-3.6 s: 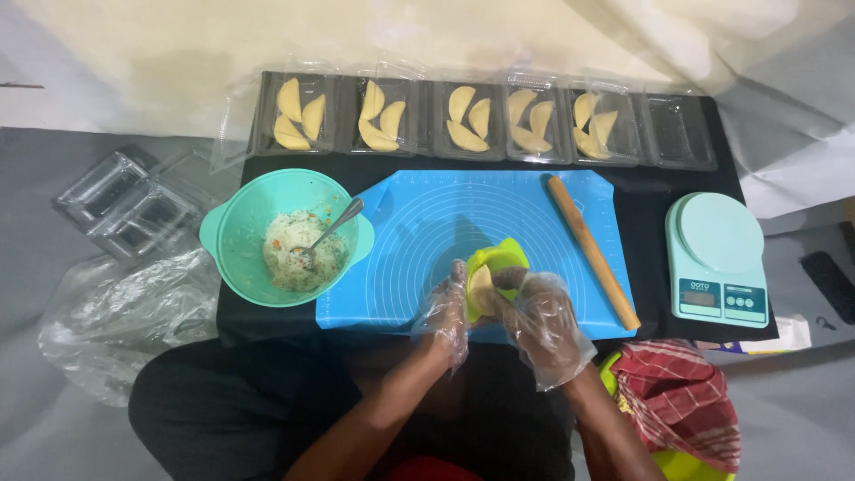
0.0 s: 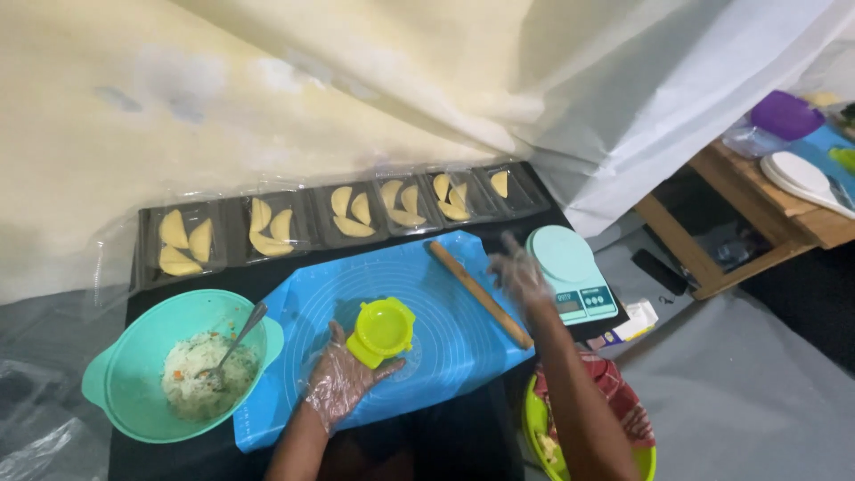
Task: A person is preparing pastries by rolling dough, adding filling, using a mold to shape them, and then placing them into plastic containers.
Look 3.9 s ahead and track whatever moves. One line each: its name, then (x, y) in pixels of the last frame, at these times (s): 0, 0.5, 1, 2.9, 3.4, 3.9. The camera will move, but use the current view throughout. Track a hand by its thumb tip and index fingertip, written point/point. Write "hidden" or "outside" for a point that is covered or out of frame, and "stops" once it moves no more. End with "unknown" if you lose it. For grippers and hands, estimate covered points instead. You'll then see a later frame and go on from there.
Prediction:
left hand: (344, 324)/(375, 315) (353, 331)/(361, 318) (317, 317)/(366, 312) (311, 322)/(362, 314) (337, 335)/(367, 322) (380, 356)/(378, 335)
right hand: (492, 268)/(502, 240) (459, 270)/(461, 239) (413, 300)/(412, 281) (408, 301)/(411, 291) stops

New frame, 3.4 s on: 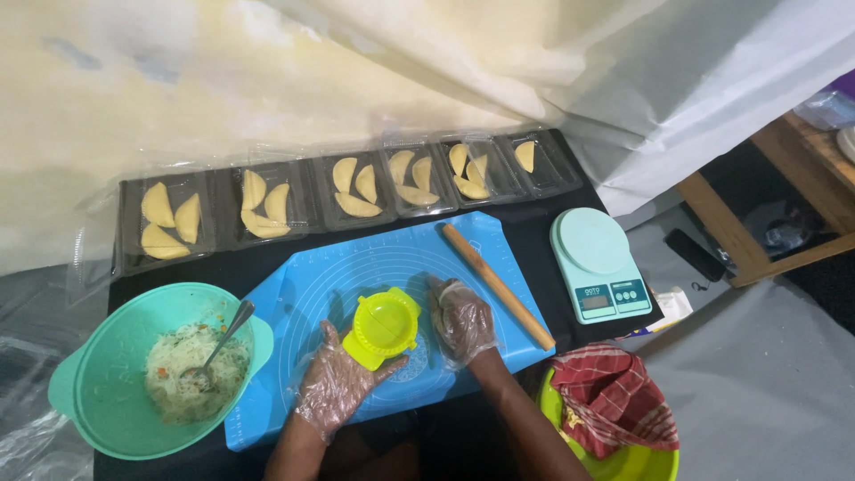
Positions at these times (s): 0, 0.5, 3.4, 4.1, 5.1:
lime green pastry mold: (383, 326) (384, 326) (397, 298) (393, 295) (375, 304)
left hand: (351, 334)/(384, 319) (398, 356)/(396, 329) outside (438, 418)/(441, 417) (424, 428)/(432, 420)
right hand: (430, 294)/(432, 281) (430, 297)/(432, 285) (421, 313)/(432, 296) (428, 316)/(416, 292) (417, 302)/(399, 275)

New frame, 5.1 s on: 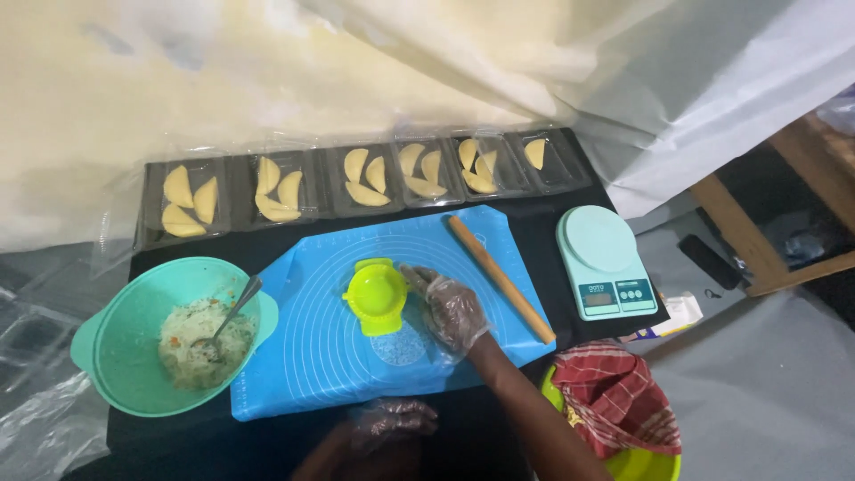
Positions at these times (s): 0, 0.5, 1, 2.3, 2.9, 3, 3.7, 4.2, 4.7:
lime green pastry mold: (377, 294) (376, 296) (378, 299) (378, 313) (383, 304) (384, 303) stops
right hand: (416, 293)/(400, 266) (413, 301)/(420, 304) (411, 310)/(425, 309) (427, 304)/(430, 305) (426, 303)/(431, 310) (426, 300)/(429, 302) (562, 187)/(560, 184) (547, 166)/(561, 166) (562, 172)/(557, 166)

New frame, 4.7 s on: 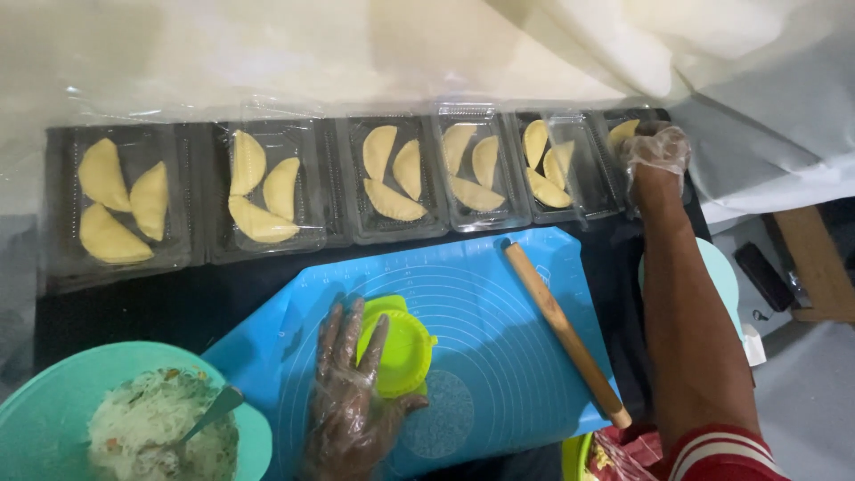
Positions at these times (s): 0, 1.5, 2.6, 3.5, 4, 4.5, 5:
lime green pastry mold: (393, 350) (405, 377) (409, 371) (290, 336) stops
half-moon pastry: (623, 135) outside hidden hidden hidden hidden hidden
small piece of dough: hidden hidden hidden hidden hidden (468, 394) (452, 408)
left hand: (433, 396)/(389, 321) (470, 462)/(469, 446) (477, 412)/(424, 323) (453, 402)/(454, 369) (427, 404)/(427, 374) (432, 415)/(430, 380) (449, 431)/(433, 373)
right hand: (640, 161)/(634, 150) outside/(484, 468) outside outside (483, 404)/(455, 415) (459, 398)/(448, 378) (442, 416)/(436, 380)

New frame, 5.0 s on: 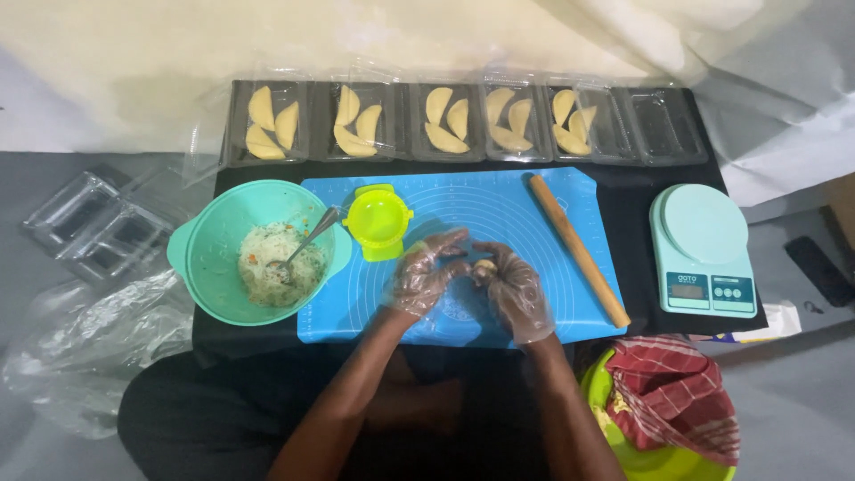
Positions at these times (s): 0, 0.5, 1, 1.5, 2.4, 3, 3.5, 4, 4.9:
small piece of dough: (484, 269) (479, 264) (467, 260) (470, 261) (465, 265) (461, 258) (469, 257) stops
left hand: (478, 268)/(471, 233) (483, 272)/(473, 238) (477, 263)/(466, 245) (470, 258)/(464, 248) (472, 260)/(463, 254) (452, 246)/(451, 246) (459, 257)/(456, 242) (471, 270)/(462, 260) (478, 261)/(470, 250)
right hand: (476, 271)/(473, 249) (471, 259)/(464, 251) (469, 257)/(475, 237) (471, 251)/(465, 247) (470, 264)/(466, 269) (470, 256)/(472, 242) (474, 264)/(471, 260) stops

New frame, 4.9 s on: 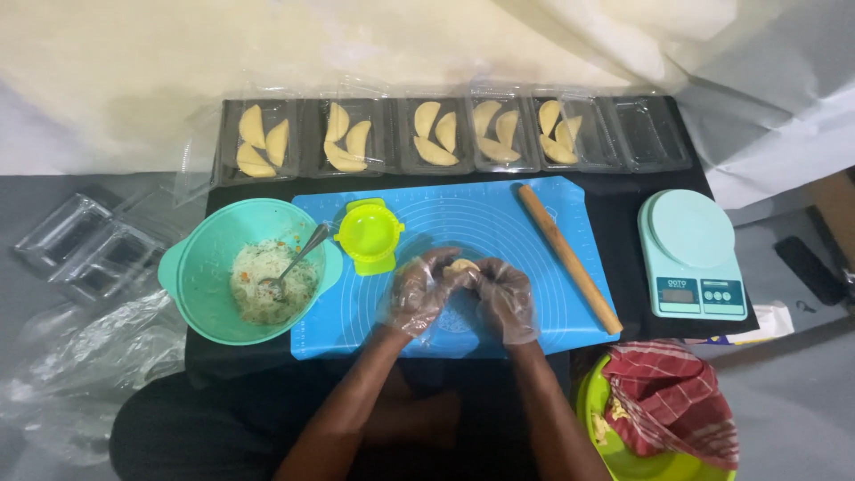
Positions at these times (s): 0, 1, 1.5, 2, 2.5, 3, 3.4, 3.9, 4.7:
small piece of dough: (462, 270) (460, 284) (448, 280) (454, 278) (458, 263) (455, 276) (453, 283) (447, 286) (459, 278)
left hand: (469, 270)/(461, 259) (466, 271)/(460, 264) (444, 264)/(443, 262) (465, 275)/(456, 261) (466, 270)/(458, 254) (455, 267)/(452, 264) (462, 272)/(458, 264) (445, 264)/(444, 264) (463, 288)/(458, 257)

